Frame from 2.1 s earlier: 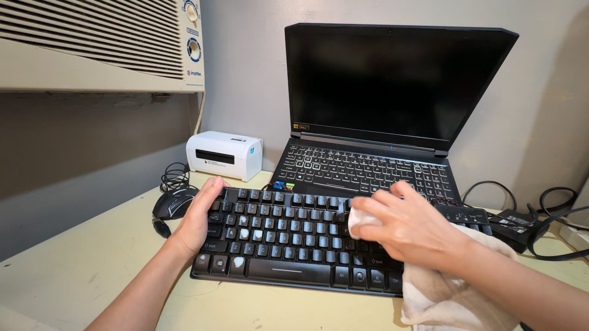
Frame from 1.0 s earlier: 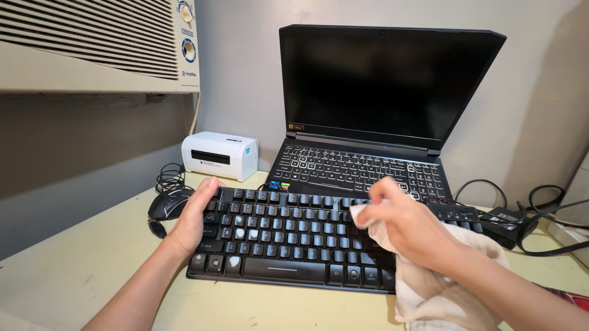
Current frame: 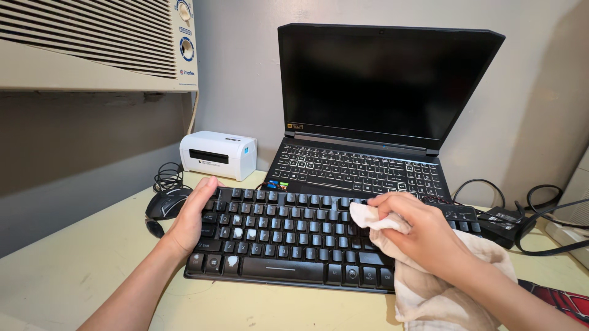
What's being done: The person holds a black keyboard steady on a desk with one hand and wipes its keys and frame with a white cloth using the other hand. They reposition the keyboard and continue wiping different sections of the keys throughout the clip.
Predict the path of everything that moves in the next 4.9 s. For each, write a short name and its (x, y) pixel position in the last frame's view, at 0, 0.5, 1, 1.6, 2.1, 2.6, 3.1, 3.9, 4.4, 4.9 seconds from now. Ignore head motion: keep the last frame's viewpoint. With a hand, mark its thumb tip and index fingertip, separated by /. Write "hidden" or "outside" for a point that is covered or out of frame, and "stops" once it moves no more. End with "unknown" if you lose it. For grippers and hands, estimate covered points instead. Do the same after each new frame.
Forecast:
white cloth: (436, 283) (437, 288) (434, 283) (422, 272) (426, 262) (430, 264) (427, 272) (421, 274) (415, 269) (416, 275)
left hand: (212, 178)/(224, 192) (210, 178)/(224, 193) (210, 178)/(223, 189) (211, 176)/(229, 182) (211, 179)/(228, 182) (213, 178)/(227, 188) (212, 178)/(229, 183) (214, 176)/(226, 189) (212, 180)/(229, 180) (212, 179)/(229, 184)
right hand: (373, 233)/(375, 212) (386, 234)/(369, 224) (375, 232)/(364, 218) (360, 231)/(337, 213) (362, 239)/(347, 218) (351, 237)/(353, 221) (362, 217)/(368, 202) (352, 233)/(347, 220) (345, 233)/(330, 221) (340, 245)/(333, 233)

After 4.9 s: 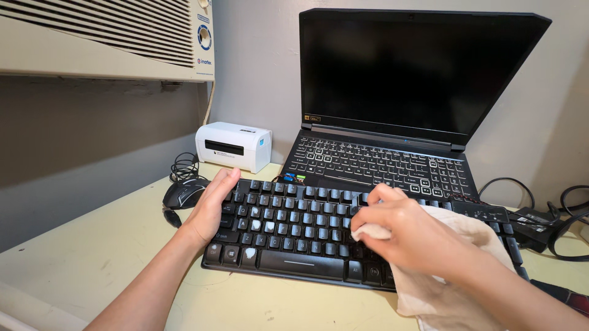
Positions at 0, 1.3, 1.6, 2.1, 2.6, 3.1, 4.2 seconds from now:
white cloth: (445, 276) (456, 261) (456, 258) (436, 268) (443, 269) (441, 275) (442, 274)
right hand: (362, 241)/(355, 229) (364, 232)/(360, 205) (363, 234)/(361, 206) (375, 210)/(375, 189) (359, 231)/(356, 212) (358, 242)/(357, 224) (355, 226)/(358, 210)

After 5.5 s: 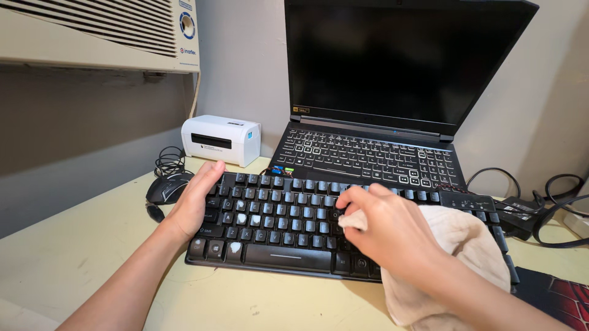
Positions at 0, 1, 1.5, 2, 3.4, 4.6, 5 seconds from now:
white cloth: (446, 253) (441, 250) (433, 259) (438, 245) (428, 240) (416, 235) (415, 237)
left hand: (218, 162)/(236, 165) (223, 163)/(238, 169) (224, 160)/(234, 175) (221, 163)/(237, 167) (225, 164)/(236, 175) stops
right hand: (348, 232)/(342, 206) (334, 228)/(333, 208) (340, 204)/(343, 189) (338, 232)/(336, 216) (334, 221)/(323, 209) (323, 209)/(318, 194) (315, 216)/(308, 207)

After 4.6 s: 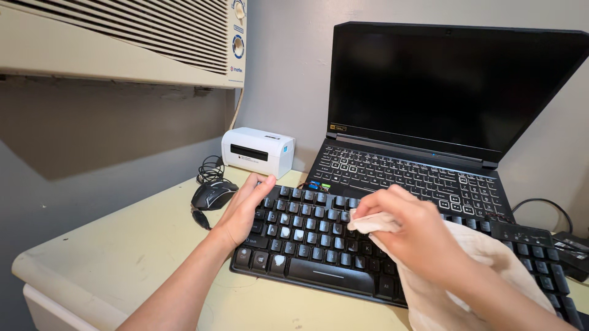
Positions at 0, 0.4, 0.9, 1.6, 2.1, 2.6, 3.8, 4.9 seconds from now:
black keyboard: (379, 248) (380, 249) (381, 250) (381, 252) (380, 252) (382, 250) (359, 250) (385, 253)
white cloth: (469, 268) (469, 270) (468, 277) (468, 271) (467, 274) (462, 273) (417, 260) (457, 270)
right hand: (365, 229)/(361, 214) (357, 237)/(351, 227) (370, 250)/(360, 239) (375, 238)/(355, 227) (356, 241)/(343, 222) (366, 243)/(354, 231) (343, 264)/(334, 250) (349, 239)/(337, 237)

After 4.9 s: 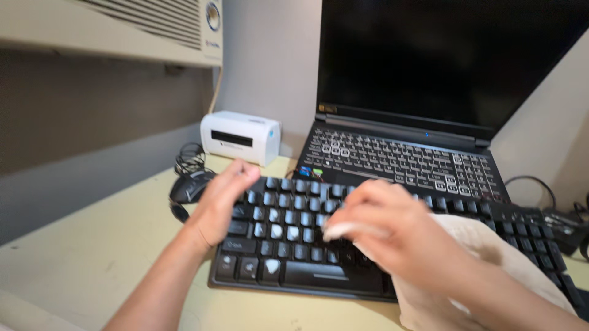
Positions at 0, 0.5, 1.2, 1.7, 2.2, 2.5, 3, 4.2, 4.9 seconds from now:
black keyboard: (385, 244) (405, 246) (401, 244) (401, 245) (400, 247) (400, 249) (390, 251) (395, 259) (396, 262)
white cloth: (469, 262) (319, 252) (341, 246) (336, 246) (350, 260) (348, 257) (344, 250) (130, 205) (172, 279)
left hand: (252, 170)/(258, 181) (264, 178)/(264, 157) (256, 175)/(267, 175) (258, 179)/(264, 172) (252, 180)/(252, 185) (263, 203)/(245, 173) (256, 199)/(245, 189) (126, 79)/(127, 76) (308, 258)/(304, 241)
right hand: (347, 232)/(334, 231) (251, 149)/(251, 149) (362, 188)/(383, 211) (319, 180)/(335, 197) (312, 227)/(341, 189) (312, 219)/(336, 204) (315, 204)/(322, 213) (320, 192)/(327, 195) (321, 192)/(322, 198)

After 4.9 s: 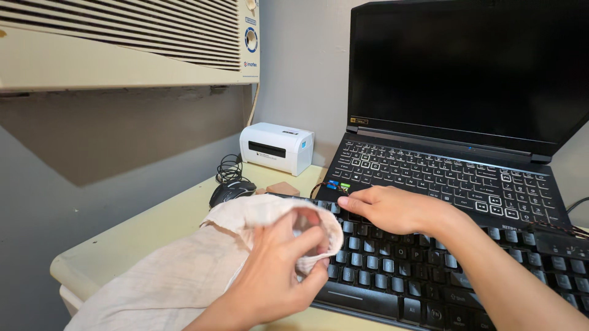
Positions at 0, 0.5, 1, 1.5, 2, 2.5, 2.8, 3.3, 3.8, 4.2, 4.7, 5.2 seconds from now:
black keyboard: (419, 276) (421, 271) (423, 270) (423, 268) (420, 265) (419, 266) (420, 265) (418, 264) (419, 264) (420, 264) (418, 262) (421, 269)
white cloth: (202, 271) (211, 264) (222, 265) (218, 266) (210, 269) (210, 274) (214, 275) (209, 277) (211, 276) (210, 277) (203, 293) (204, 300)
left hand: (323, 264)/(318, 248) (315, 249)/(309, 234) (322, 204)/(314, 196) (314, 167)/(316, 175) (334, 281)/(331, 275) (331, 271)/(342, 265) (335, 270)/(337, 264) (340, 269)/(336, 256) (339, 274)/(332, 274) (335, 268)/(331, 260) (325, 259)/(325, 247) (334, 263)/(330, 259)
right hand: (342, 201)/(346, 206) (345, 183)/(345, 204) (331, 218)/(334, 204) (332, 232)/(346, 203) (335, 231)/(344, 206) (342, 227)/(344, 203) (335, 232)/(344, 203) (332, 232)/(344, 203) (332, 232)/(345, 203) (333, 231)/(342, 202) (335, 230)/(346, 199) (390, 210)/(397, 216)

